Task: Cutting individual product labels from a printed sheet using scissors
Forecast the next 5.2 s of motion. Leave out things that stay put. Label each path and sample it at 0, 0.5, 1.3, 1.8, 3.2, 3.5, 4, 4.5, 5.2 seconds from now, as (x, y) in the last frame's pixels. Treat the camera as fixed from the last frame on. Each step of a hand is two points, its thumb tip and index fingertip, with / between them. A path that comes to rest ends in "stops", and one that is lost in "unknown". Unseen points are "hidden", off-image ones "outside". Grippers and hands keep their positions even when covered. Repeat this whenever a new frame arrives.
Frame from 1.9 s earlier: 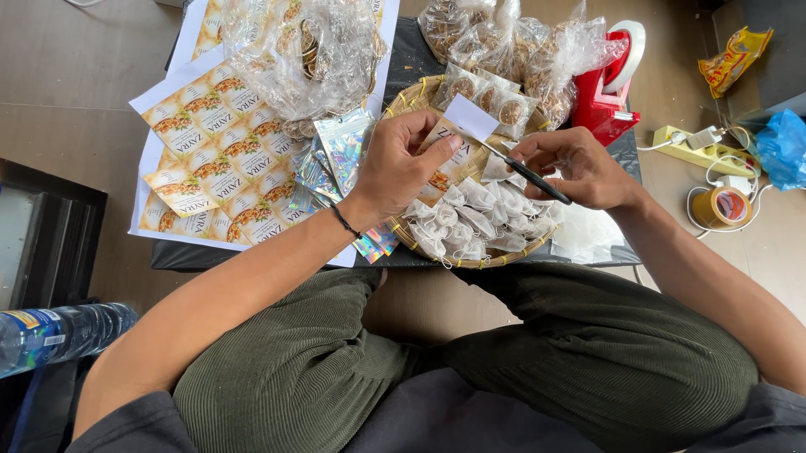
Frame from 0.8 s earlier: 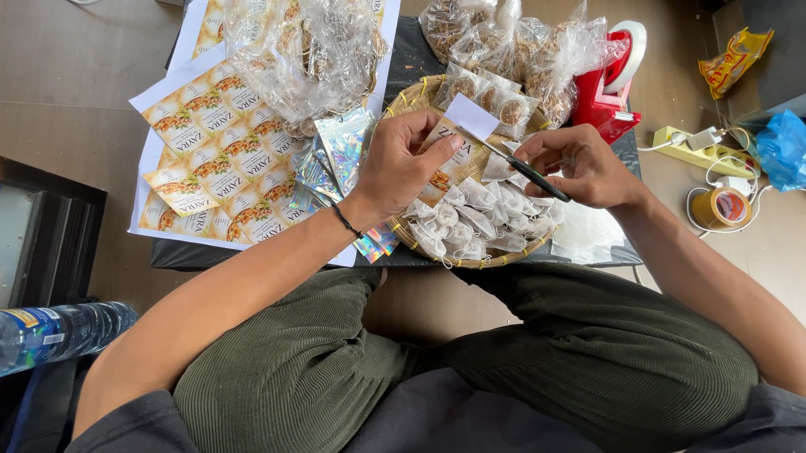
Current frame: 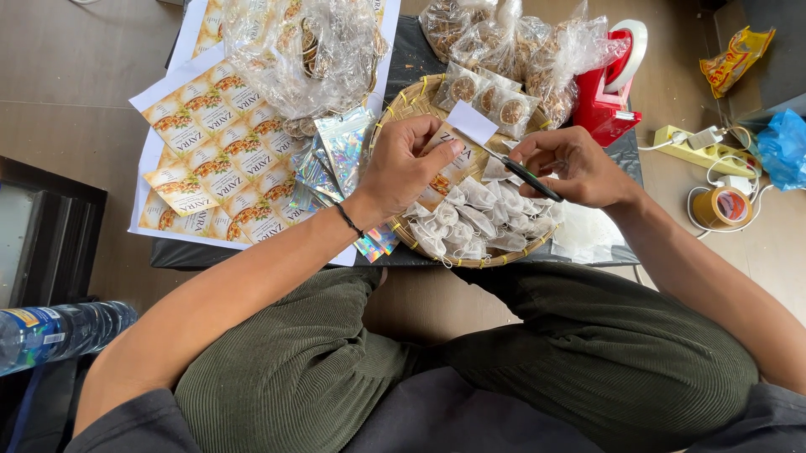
black and green scissors: (509, 164) (503, 167) (505, 163) (503, 164) (501, 167) (501, 167) (499, 166) (499, 166) (506, 134)
single printed ZAYRA label: (447, 165) (447, 168) (449, 166) (450, 168) (451, 171) (451, 171) (450, 170) (450, 170) (446, 142)
left hand: (452, 145)/(451, 153) (450, 149)/(450, 154) (446, 141)/(447, 155) (453, 144)/(452, 159) (455, 147)/(457, 161) (456, 148)/(458, 161) (455, 147)/(457, 160) (455, 146)/(457, 160) (439, 124)/(442, 137)
right hand: (517, 190)/(505, 171) (509, 193)/(498, 175) (511, 191)/(501, 173) (507, 194)/(497, 175) (506, 196)/(495, 175) (506, 196)/(495, 176) (505, 195)/(495, 177) (505, 195)/(495, 177) (502, 167)/(499, 144)

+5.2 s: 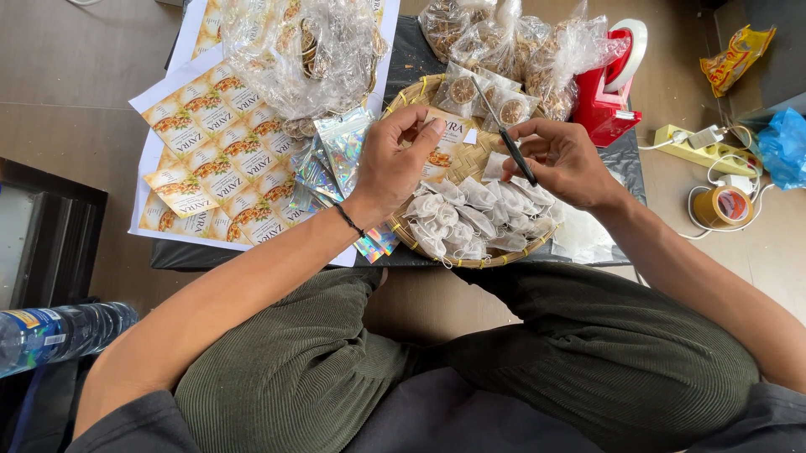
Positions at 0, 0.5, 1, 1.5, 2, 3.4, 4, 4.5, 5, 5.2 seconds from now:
black and green scissors: (505, 135) (507, 134) (505, 137) (513, 134) (523, 128) (526, 122) (513, 137) (519, 145) stops
single printed ZAYRA label: (445, 142) (455, 149) (458, 148) (465, 139) (472, 141) (466, 152) (445, 112) stops
left hand: (438, 124)/(441, 138) (439, 127)/(451, 123) (440, 126)/(447, 116) (445, 133)/(446, 119) (451, 141)/(447, 124) (466, 157)/(468, 153) (445, 123)/(444, 121) stops
right hand: (501, 167)/(498, 144) (497, 170)/(496, 143) (497, 178)/(498, 147) (499, 176)/(503, 142) (505, 168)/(513, 133) (510, 157)/(519, 120) (510, 170)/(500, 147) (520, 178)/(505, 157) (521, 187)/(499, 169) (519, 187)/(499, 169)

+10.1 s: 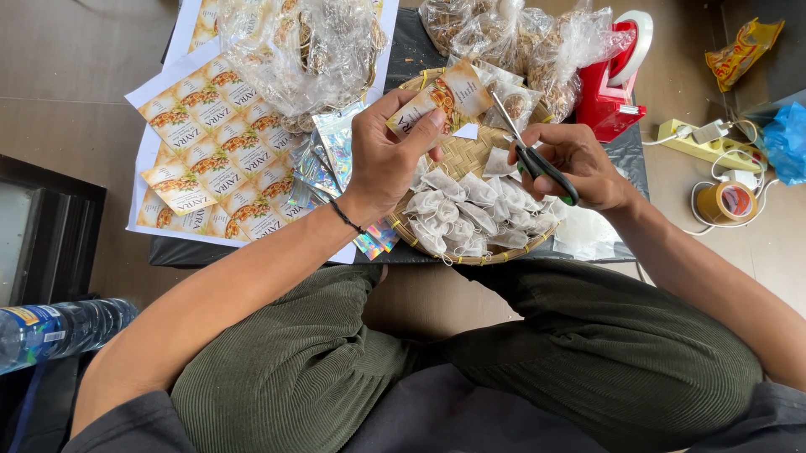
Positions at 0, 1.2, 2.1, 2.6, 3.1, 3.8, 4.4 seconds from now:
single printed ZAYRA label: (442, 102) (458, 120) stops
left hand: (442, 111)/(442, 109) (457, 129)/(454, 122) stops
right hand: (532, 186)/(509, 164) (522, 180)/(498, 149) (518, 179)/(497, 147) (516, 177)/(497, 146) stops

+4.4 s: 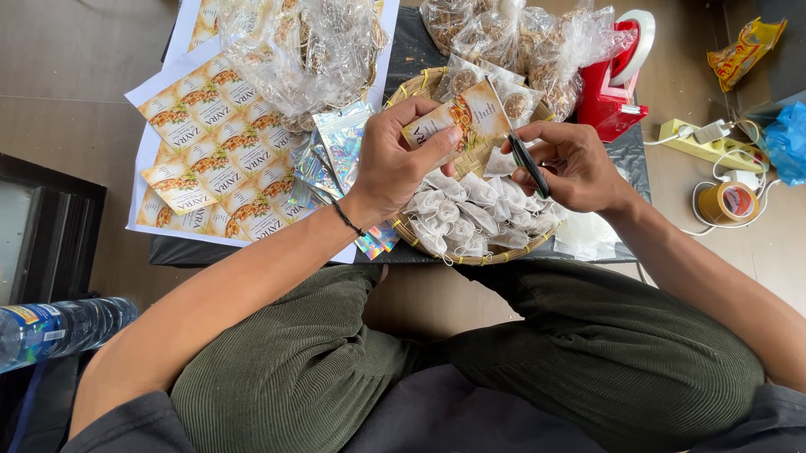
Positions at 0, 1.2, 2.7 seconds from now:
black and green scissors: (515, 142) (508, 138) (434, 188)
single printed ZAYRA label: (458, 120) (425, 92) (467, 156)
left hand: (459, 129)/(455, 123) (421, 97)/(419, 90) (440, 177)/(437, 131)
right hand: (511, 177)/(499, 151) (509, 165)/(516, 142) (482, 166)/(481, 153)

